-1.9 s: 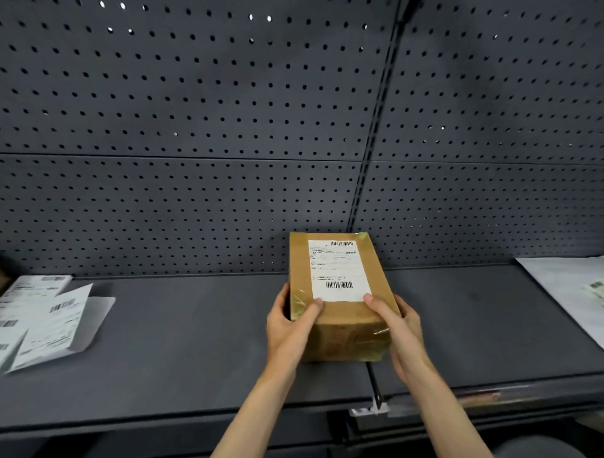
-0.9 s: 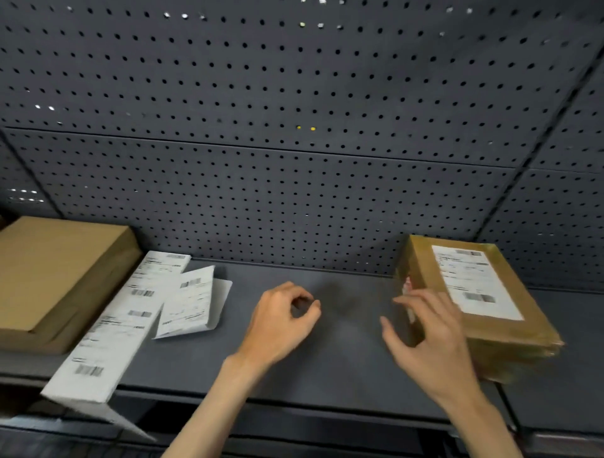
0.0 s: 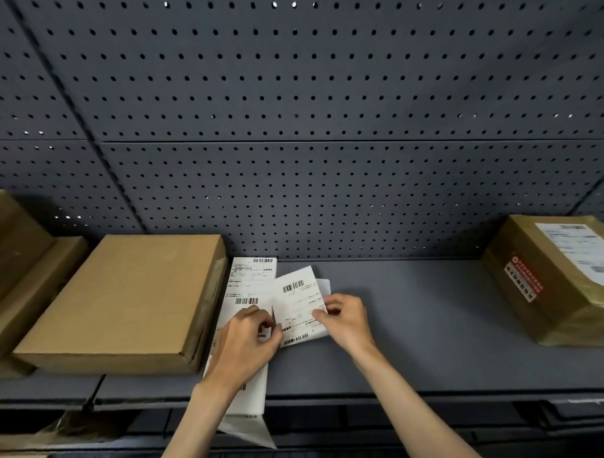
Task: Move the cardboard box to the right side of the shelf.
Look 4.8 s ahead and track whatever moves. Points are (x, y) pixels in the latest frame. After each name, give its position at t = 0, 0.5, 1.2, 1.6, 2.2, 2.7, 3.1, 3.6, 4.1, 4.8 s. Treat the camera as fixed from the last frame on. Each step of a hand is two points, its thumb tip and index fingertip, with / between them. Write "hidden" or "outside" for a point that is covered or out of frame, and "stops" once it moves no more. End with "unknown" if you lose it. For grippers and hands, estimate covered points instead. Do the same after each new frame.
flat square cardboard box: (130, 300) (130, 300) (130, 300) (130, 300) (130, 300) (136, 302) (144, 292) (313, 282) (449, 295) (471, 300)
white shipping label: (298, 305) (305, 276) (309, 285) (314, 288) stops
white label backing paper: (324, 291) (314, 322) (313, 355) (329, 355) (324, 362) stops
left hand: (281, 325)/(274, 331) (289, 314)/(276, 305) (295, 337)/(280, 342) (281, 334)/(261, 355) (48, 311)/(31, 310) (57, 321)/(32, 311) (56, 325)/(50, 304) (277, 314)/(251, 290) (405, 327)/(372, 304) (408, 328)/(381, 308)
right hand: (315, 314)/(318, 307) (323, 294)/(325, 291) (321, 299)/(337, 291) (327, 304)/(337, 299) (179, 319)/(197, 310) (140, 317)/(180, 309) (180, 312)/(203, 301) (380, 298)/(378, 293) (507, 309)/(500, 306) (508, 317)/(518, 305)

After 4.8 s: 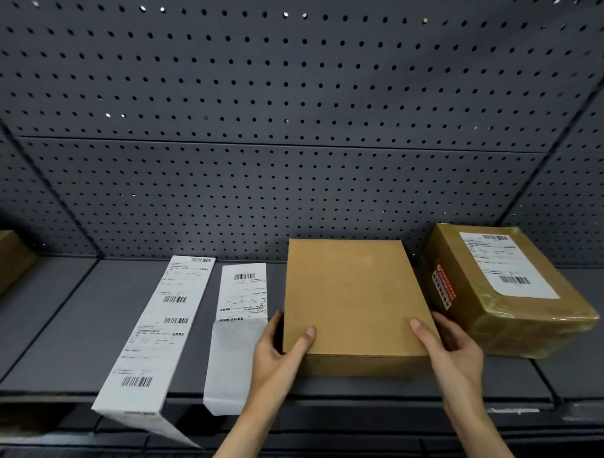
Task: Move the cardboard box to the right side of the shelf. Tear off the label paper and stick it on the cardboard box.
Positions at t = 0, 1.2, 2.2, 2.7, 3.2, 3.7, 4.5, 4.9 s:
white shipping label: (243, 292) (238, 291) (232, 286) (233, 293) (250, 295) (300, 254) (353, 237) (326, 245)
white label backing paper: (232, 357) (241, 364) (206, 366) (202, 367) (210, 352) (202, 340) (226, 332) (233, 318)
left hand: (310, 330)/(293, 310) (216, 338)/(207, 340) (225, 324)/(230, 307) (223, 327)/(231, 313) (207, 332)/(208, 338) (197, 329)/(197, 332) (220, 307)/(214, 302) (244, 275)/(250, 286)
right hand: (409, 322)/(424, 311) (243, 321)/(240, 320) (212, 304)/(213, 294) (213, 307)/(212, 307) (258, 268)/(248, 268) (320, 220)/(311, 219) (366, 206)/(368, 198) (339, 224)/(335, 217)

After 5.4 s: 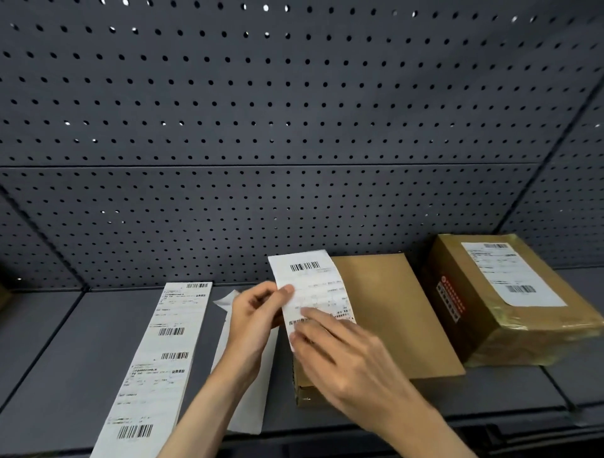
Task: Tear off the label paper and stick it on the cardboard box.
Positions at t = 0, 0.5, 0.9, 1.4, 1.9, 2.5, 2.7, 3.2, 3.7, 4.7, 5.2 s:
white shipping label: (311, 293) (333, 301) (369, 307) (395, 329) (375, 303) (365, 303) stops
left hand: (290, 288)/(294, 302) (306, 291)/(315, 300) (298, 296)/(291, 339) (362, 296)/(368, 297) (341, 284)/(332, 279) (335, 286)/(318, 276) (337, 286)/(322, 276) (338, 289)/(329, 286) (357, 291)/(348, 277) (362, 362)/(362, 330) (334, 363)/(324, 324)
right hand: (298, 361)/(301, 339) (355, 321)/(350, 314) (404, 275)/(396, 272) (392, 267)/(384, 250) (400, 287)/(396, 290) (384, 285)/(385, 293) (382, 287)/(384, 294) (378, 288)/(383, 293) (375, 290)/(373, 274) (386, 348)/(369, 326) (434, 364)/(429, 322)

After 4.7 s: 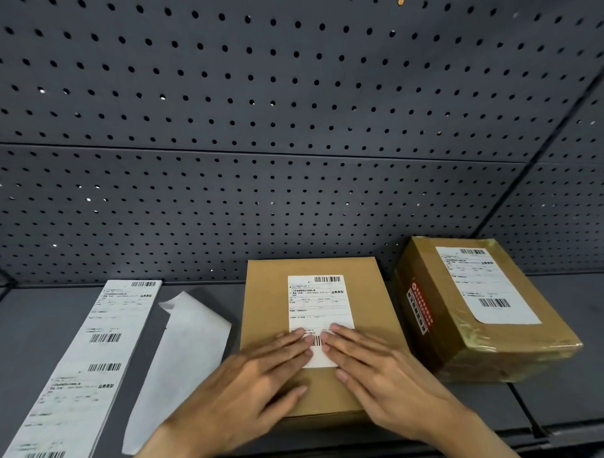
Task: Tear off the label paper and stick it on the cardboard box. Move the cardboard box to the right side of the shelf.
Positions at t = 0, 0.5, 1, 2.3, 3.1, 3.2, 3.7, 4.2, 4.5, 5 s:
flat square cardboard box: (321, 338) (321, 338) (319, 343) (448, 275) (419, 257) (423, 258) (478, 246) stops
white shipping label: (320, 316) (320, 316) (319, 325) (522, 261) (491, 247) (495, 248) (508, 238) stops
long strip of shipping labels: (89, 370) (89, 370) (89, 370) (89, 370) (89, 370) (89, 370) (89, 370) (89, 370) (89, 370) (67, 382)
left hand: (308, 387)/(314, 346) (275, 388)/(270, 340) (274, 385)/(248, 355) (581, 351)/(481, 300) (538, 310)/(484, 290) (539, 306)/(469, 285) (321, 360)/(312, 349) (95, 401)/(97, 386) (80, 404)/(83, 387) outside/(11, 404)
right hand: (339, 369)/(324, 341) (390, 390)/(391, 339) (370, 378)/(390, 360) outside outside outside (470, 362)/(463, 314) (195, 389)/(220, 356) (159, 400)/(178, 369) (59, 431)/(69, 408)

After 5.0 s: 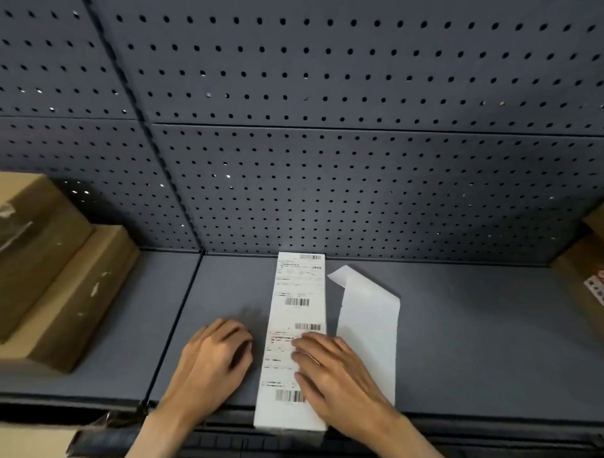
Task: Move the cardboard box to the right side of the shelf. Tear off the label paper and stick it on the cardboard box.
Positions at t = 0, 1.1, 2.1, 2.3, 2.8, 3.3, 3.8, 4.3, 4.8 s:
cardboard box printed MAKEUP: (33, 241) (33, 241) (238, 241) (347, 260) (470, 289) (479, 302) (489, 302) stops
long strip of shipping labels: (294, 335) (321, 360) (321, 360) (321, 360) (321, 360) (321, 360) (321, 360) (321, 360) (291, 350)
left hand: (247, 350)/(248, 349) outside (150, 287)/(166, 260) (342, 305)/(307, 269) (509, 320)/(455, 286) (484, 338)/(446, 303) (436, 332)/(429, 324) (281, 368)/(277, 363) (265, 366)/(269, 364)
right hand: (298, 375)/(294, 358) outside (250, 274)/(275, 242) (423, 288)/(411, 261) (572, 317)/(532, 292) (571, 330)/(534, 303) (523, 326)/(548, 301) (307, 406)/(311, 388) (289, 429)/(292, 407)

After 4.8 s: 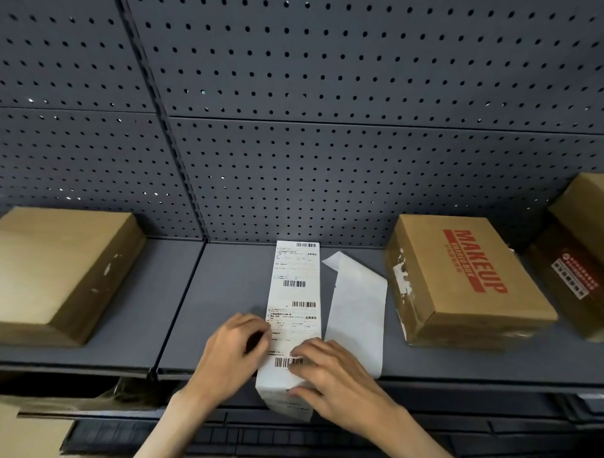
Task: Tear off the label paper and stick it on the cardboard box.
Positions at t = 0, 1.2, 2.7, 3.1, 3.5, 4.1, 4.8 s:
long strip of shipping labels: (293, 316) (298, 328) (292, 252) (288, 249) (292, 246) (292, 278) (286, 326)
white shipping label: hidden (286, 412) (307, 329) (308, 339) (310, 334) (294, 336) (402, 326)
left hand: (269, 334)/(272, 335) (280, 352)/(286, 353) (287, 285)/(297, 283) (297, 286)/(305, 285) (287, 270)/(302, 301) (263, 289)/(265, 313) (256, 339)/(260, 356)
right hand: (290, 388)/(292, 372) (326, 275)/(329, 259) (321, 284)/(329, 269) (301, 277)/(292, 263) (307, 279)/(302, 275) (314, 366)/(310, 371) (448, 286)/(461, 280)

